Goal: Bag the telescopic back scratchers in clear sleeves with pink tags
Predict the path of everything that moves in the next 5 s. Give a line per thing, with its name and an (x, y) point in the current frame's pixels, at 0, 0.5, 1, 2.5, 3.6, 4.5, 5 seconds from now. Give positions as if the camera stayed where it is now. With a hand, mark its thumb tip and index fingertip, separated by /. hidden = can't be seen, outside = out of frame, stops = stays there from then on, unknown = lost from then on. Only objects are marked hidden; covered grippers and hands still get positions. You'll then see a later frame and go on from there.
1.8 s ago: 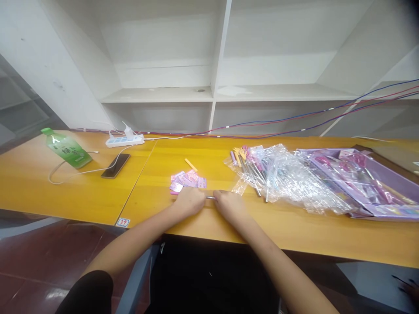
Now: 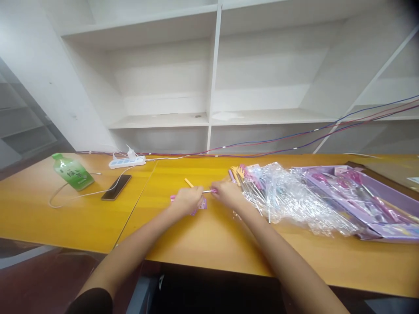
pink telescopic back scratcher: (205, 192) (210, 187) (208, 186) (238, 184) (220, 193) (226, 192) (223, 194)
clear plastic sleeve: (239, 213) (239, 213) (234, 208) (194, 197) (195, 196) (183, 195) (184, 193)
left hand: (199, 198)/(197, 197) (200, 194)/(199, 194) (200, 196)/(199, 196) (205, 201)/(201, 184) (205, 206)/(199, 179) (199, 192)/(194, 181) (201, 195)/(197, 183)
right hand: (214, 193)/(215, 196) (236, 181)/(232, 183) (239, 191)/(253, 184) (237, 177)/(231, 186) (208, 196)/(216, 199) (221, 190)/(220, 198) (222, 194)/(220, 203)

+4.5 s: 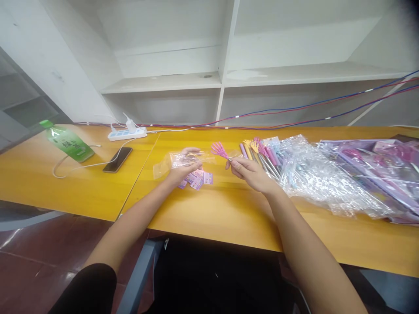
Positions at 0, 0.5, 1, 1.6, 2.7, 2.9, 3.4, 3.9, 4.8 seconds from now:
pink telescopic back scratcher: (236, 164) (231, 167) (229, 169) (224, 170) (193, 163) (190, 160) (188, 156) (189, 155) (200, 160)
clear plastic sleeve: (182, 162) (184, 160) (186, 159) (188, 158) (179, 158) (186, 159) (187, 155) (187, 155) (199, 158)
left hand: (203, 164)/(198, 153) (205, 167)/(201, 154) (206, 168)/(203, 155) (209, 170)/(206, 162) (212, 172)/(208, 169) (204, 165)/(196, 158) (214, 179)/(212, 167) (203, 161)/(205, 166) (215, 176)/(212, 175)
right hand: (230, 162)/(227, 170) (230, 166)/(227, 176) (226, 169)/(224, 178) (224, 170)/(222, 179) (212, 170)/(213, 169) (216, 168)/(215, 166) (213, 175)/(211, 175) (219, 176)/(211, 172) (210, 171)/(216, 173)

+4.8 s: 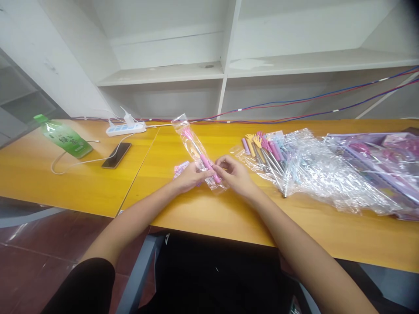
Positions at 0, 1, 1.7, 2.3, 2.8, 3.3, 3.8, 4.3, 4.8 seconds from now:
pink telescopic back scratcher: (201, 155) (200, 155) (199, 150) (219, 169) (214, 191) (208, 205) (208, 209) (207, 208) (201, 211)
clear plastic sleeve: (200, 154) (198, 154) (197, 146) (218, 164) (213, 187) (207, 203) (207, 207) (206, 205) (201, 207)
left hand: (216, 172)/(213, 171) (216, 178)/(214, 170) (216, 184)/(216, 172) (216, 210)/(218, 201) (209, 162)/(209, 153) (209, 165)/(209, 158) (202, 159)/(203, 164) (204, 162)/(213, 158) (206, 160)/(203, 151)

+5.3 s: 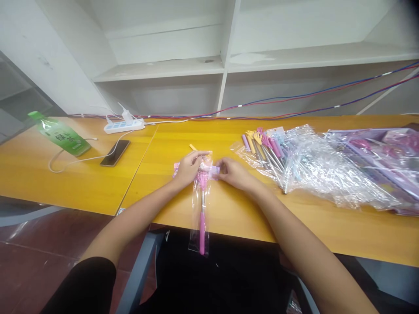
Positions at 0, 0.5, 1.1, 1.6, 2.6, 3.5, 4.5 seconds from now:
pink telescopic back scratcher: (203, 210) (205, 214) (208, 217) (209, 216) (210, 214) (212, 203) hidden
clear plastic sleeve: (202, 206) (203, 210) (206, 214) (207, 213) (208, 211) (211, 200) hidden
pink paper tag: (214, 170) (221, 156) (215, 161) (210, 168) (212, 167) (207, 160) hidden
left hand: (203, 157)/(209, 154) (200, 152)/(210, 156) (201, 151)/(215, 158) (206, 158)/(215, 155) (211, 159)/(210, 163) (203, 162)/(205, 161) (202, 161)/(206, 156)
right hand: (214, 174)/(216, 168) (223, 154)/(229, 153) (218, 160)/(217, 157) (216, 166)/(212, 162) (209, 167)/(213, 165) (222, 159)/(219, 154) (388, 143)/(392, 140)

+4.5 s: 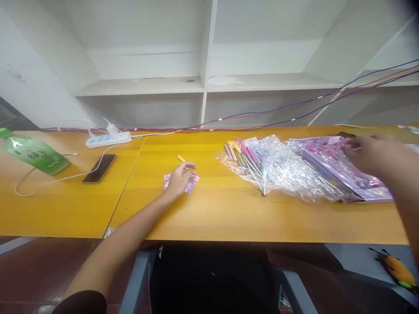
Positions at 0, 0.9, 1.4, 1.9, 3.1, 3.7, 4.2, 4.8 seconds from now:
yellow telescopic back scratcher: hidden hidden hidden (240, 144) (221, 161) (216, 162) (215, 163) (211, 165)
yellow handle grip: hidden hidden hidden (235, 141) (190, 168) (195, 170) (193, 173) (187, 169)
left hand: (192, 172)/(194, 167) (188, 173)/(194, 175) (189, 173)/(194, 176) (187, 172)/(192, 174) (198, 168)/(194, 176) (197, 172)/(200, 170) (198, 173)/(201, 172) (193, 169)/(193, 169)
right hand: (330, 149)/(332, 147) (227, 150)/(236, 152) (231, 155)/(239, 156) (236, 149)/(240, 149) (218, 152)/(219, 163) (225, 151)/(224, 159) (222, 151)/(216, 161) (244, 142)/(235, 151)

